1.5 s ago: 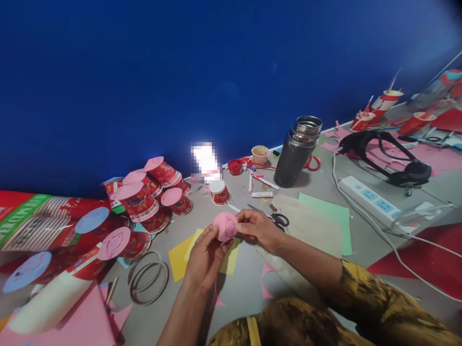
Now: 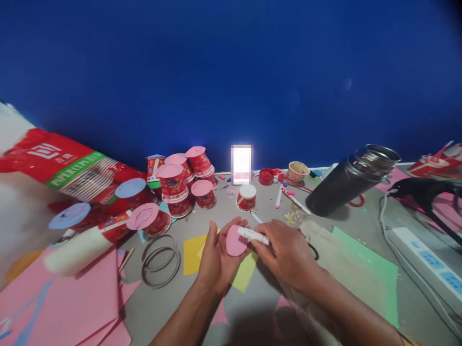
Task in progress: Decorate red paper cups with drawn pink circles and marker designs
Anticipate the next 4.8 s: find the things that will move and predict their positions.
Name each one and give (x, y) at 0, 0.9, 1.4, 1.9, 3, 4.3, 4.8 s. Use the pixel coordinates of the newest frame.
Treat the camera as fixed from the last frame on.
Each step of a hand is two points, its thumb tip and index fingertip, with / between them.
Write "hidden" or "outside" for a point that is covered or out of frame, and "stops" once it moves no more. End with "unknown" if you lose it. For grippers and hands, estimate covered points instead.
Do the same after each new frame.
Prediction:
pink paper circle with marker drawing: (236, 240) (243, 229) (241, 234) (237, 230) (242, 237) (248, 233) (249, 227)
white glue tube: (253, 235) (249, 231) (247, 236) (245, 242) (252, 237) (255, 229) (257, 226)
left hand: (214, 220)/(237, 219) (223, 224)/(243, 220) (224, 220)/(241, 224) unknown
right hand: (255, 240)/(253, 237) (247, 234)/(247, 233) (247, 237)/(246, 241) (243, 247)/(241, 240) (246, 238)/(247, 235) (251, 229)/(250, 224) (256, 226)/(253, 222)

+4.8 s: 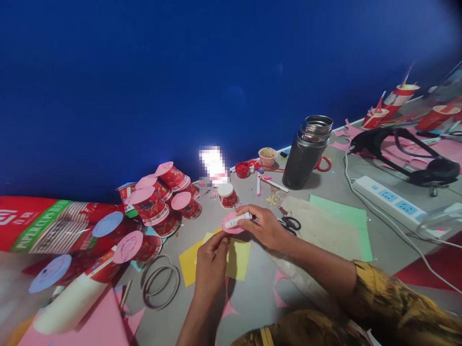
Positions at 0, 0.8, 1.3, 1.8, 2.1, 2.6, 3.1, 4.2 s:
pink paper circle with marker drawing: (233, 223) (230, 236) (229, 233) (229, 230) (230, 230) (230, 232) (230, 236) (229, 232)
white glue tube: (238, 220) (232, 230) (233, 229) (235, 228) (236, 226) (234, 230) stops
left hand: (229, 238)/(236, 234) (220, 232)/(224, 239) (220, 232)/(223, 238) (223, 232)/(225, 234) (223, 230)/(225, 232) (221, 232)/(224, 238) (220, 233)/(226, 236) (220, 234)/(224, 243)
right hand: (238, 220)/(236, 217) (232, 234)/(229, 229) (231, 234)/(229, 228) (231, 232)/(233, 224) (231, 231)/(233, 223) (231, 235)/(231, 226) stops

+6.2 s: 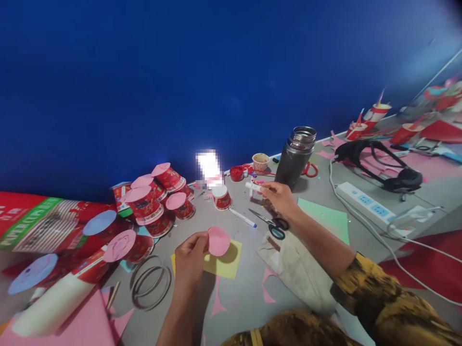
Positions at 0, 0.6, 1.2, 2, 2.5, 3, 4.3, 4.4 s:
pink paper circle with marker drawing: (218, 241) (219, 244) (225, 252) (224, 264) stops
white glue tube: (255, 187) (256, 192) (249, 193) (255, 191) (237, 203) (227, 212) (229, 207) (231, 204)
red paper cup with white base: (222, 197) (222, 197) (222, 197) (221, 197) (217, 217) (226, 232) stops
left hand: (209, 234)/(211, 237) (212, 236)/(211, 243) (221, 241)/(221, 253) (228, 203)/(217, 190) (221, 223)/(218, 207) (224, 245)/(230, 220) (221, 241)/(225, 218) (221, 241)/(225, 218)
right hand: (259, 187)/(258, 189) (260, 196)/(258, 194) (241, 227)/(237, 231) (258, 196)/(259, 196) (246, 203)/(242, 202) (234, 211)/(233, 213) (234, 206)/(235, 209) (236, 204)/(238, 208)

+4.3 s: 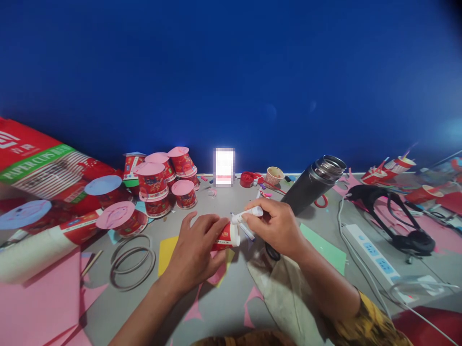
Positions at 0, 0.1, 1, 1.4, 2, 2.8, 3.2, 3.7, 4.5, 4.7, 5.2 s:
pink paper circle with marker drawing: (217, 273) (217, 273) (217, 273) (217, 273) (217, 273) (212, 260) (234, 229) (222, 230) stops
white glue tube: (248, 214) (250, 211) (264, 232) (259, 224) (264, 201) stops
red paper cup with white base: (225, 235) (226, 234) (225, 243) (228, 254) (194, 236) (183, 226) (219, 241) stops
left hand: (218, 244)/(230, 222) (218, 244)/(230, 222) (225, 260)/(234, 233) (226, 272)/(240, 243) (201, 238)/(195, 216) (189, 228)/(181, 215) (223, 252)/(220, 226) (209, 228)/(206, 241) (215, 233)/(206, 247) stops
right hand: (246, 214)/(246, 217) (248, 212)/(248, 216) (261, 232)/(260, 233) (257, 228)/(254, 224) (264, 205)/(264, 203) (212, 277)/(217, 277) (246, 226)/(249, 231) (231, 229)/(238, 233) (229, 230)/(236, 236) (229, 227)/(236, 234) (219, 240)/(222, 214)

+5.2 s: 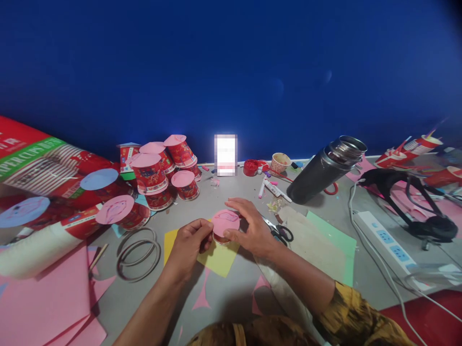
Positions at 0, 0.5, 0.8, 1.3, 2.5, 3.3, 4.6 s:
left hand: (217, 223)/(211, 236) (223, 230)/(214, 239) (223, 231)/(214, 241) (218, 226)/(217, 214) (215, 215)/(212, 224) (219, 214)/(214, 225) (220, 214)/(214, 226)
right hand: (223, 232)/(225, 206) (220, 236)/(222, 210) (220, 236)/(221, 212) (220, 236)/(221, 212) (239, 214)/(241, 208) (231, 219)/(240, 228) (233, 227)/(240, 231)

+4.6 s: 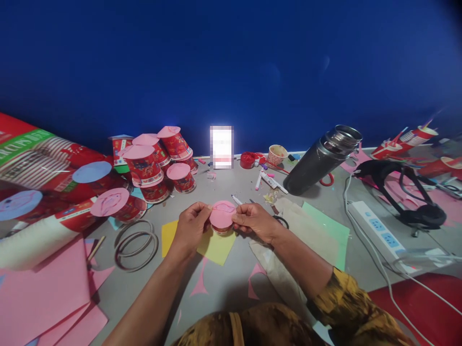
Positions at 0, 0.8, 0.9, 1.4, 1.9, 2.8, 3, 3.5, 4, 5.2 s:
left hand: (216, 205)/(210, 217) (215, 206)/(210, 217) (216, 205)/(210, 217) (220, 223)/(207, 239) (222, 222)/(212, 237) (217, 221)/(208, 217) (217, 221)/(214, 209) (219, 221)/(215, 209) (219, 221)/(215, 210) (217, 218)/(222, 205)
right hand: (228, 217)/(236, 222) (225, 225)/(235, 228) (225, 225)/(235, 227) (230, 192)/(234, 206) (219, 199)/(232, 205) (218, 200)/(233, 206) (218, 200)/(232, 207) (222, 196)/(231, 204) (222, 226)/(222, 204) (221, 229)/(222, 204)

